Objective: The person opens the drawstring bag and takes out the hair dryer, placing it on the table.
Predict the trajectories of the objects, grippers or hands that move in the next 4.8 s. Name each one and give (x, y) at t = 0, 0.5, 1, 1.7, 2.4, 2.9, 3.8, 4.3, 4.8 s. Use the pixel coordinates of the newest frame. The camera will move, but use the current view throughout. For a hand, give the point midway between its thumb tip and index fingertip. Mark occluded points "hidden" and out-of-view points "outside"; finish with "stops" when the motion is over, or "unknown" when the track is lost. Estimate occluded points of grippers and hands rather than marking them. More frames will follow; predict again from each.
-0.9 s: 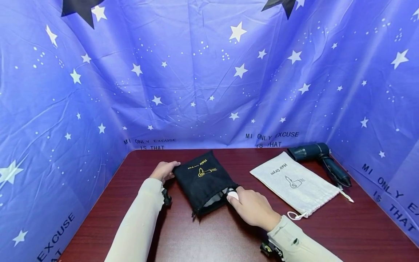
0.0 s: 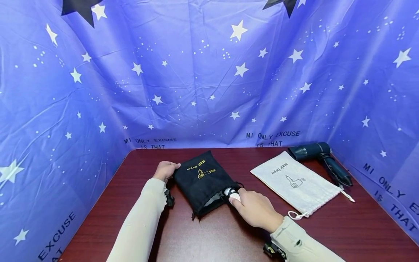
white hair dryer with black cord: (230, 193) (229, 193) (229, 192) (229, 193) (228, 192) (227, 193) (224, 195) stops
right hand: (241, 202) (242, 202) (243, 204) (245, 206) (247, 208) (249, 210) (250, 212) stops

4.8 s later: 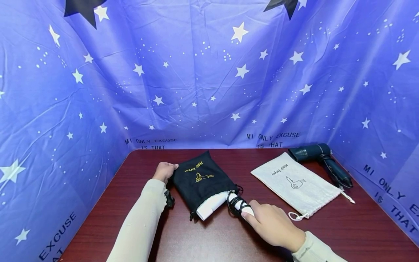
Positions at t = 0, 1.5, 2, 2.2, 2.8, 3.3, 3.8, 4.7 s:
white hair dryer with black cord: (223, 198) (222, 203) (222, 205) (223, 207) (220, 209) (217, 209) (221, 207) (231, 204)
right hand: (253, 215) (257, 221) (257, 224) (258, 226) (257, 230) (251, 229) (254, 228) (264, 226)

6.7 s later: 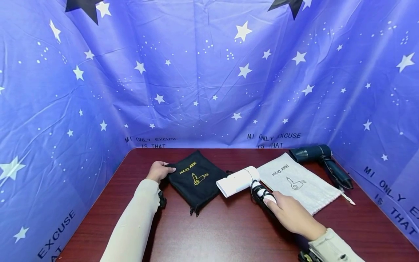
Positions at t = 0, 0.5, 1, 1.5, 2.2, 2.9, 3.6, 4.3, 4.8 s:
white hair dryer with black cord: (246, 181) (248, 175) (248, 169) (248, 164) (247, 160) (243, 156) (241, 153) stops
right hand: (274, 202) (275, 196) (273, 189) (271, 184) (268, 177) (261, 173) (259, 166) (261, 163) (236, 169)

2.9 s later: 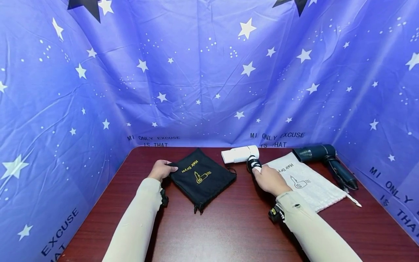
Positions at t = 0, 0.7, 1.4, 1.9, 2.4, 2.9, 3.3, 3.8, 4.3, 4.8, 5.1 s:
black drawstring bag: (202, 178) (202, 178) (202, 178) (202, 178) (202, 178) (203, 179) (207, 181) (212, 185) (218, 188) (225, 190) (229, 192)
left hand: (180, 168) (180, 169) (181, 169) (179, 169) (181, 174) (183, 176) (188, 179) (192, 182) (198, 184) (204, 185) (208, 185)
right hand: (264, 173) (262, 166) (264, 163) (239, 168) (225, 187) (226, 188) (231, 191) (236, 195) (243, 200) (251, 203) (255, 205)

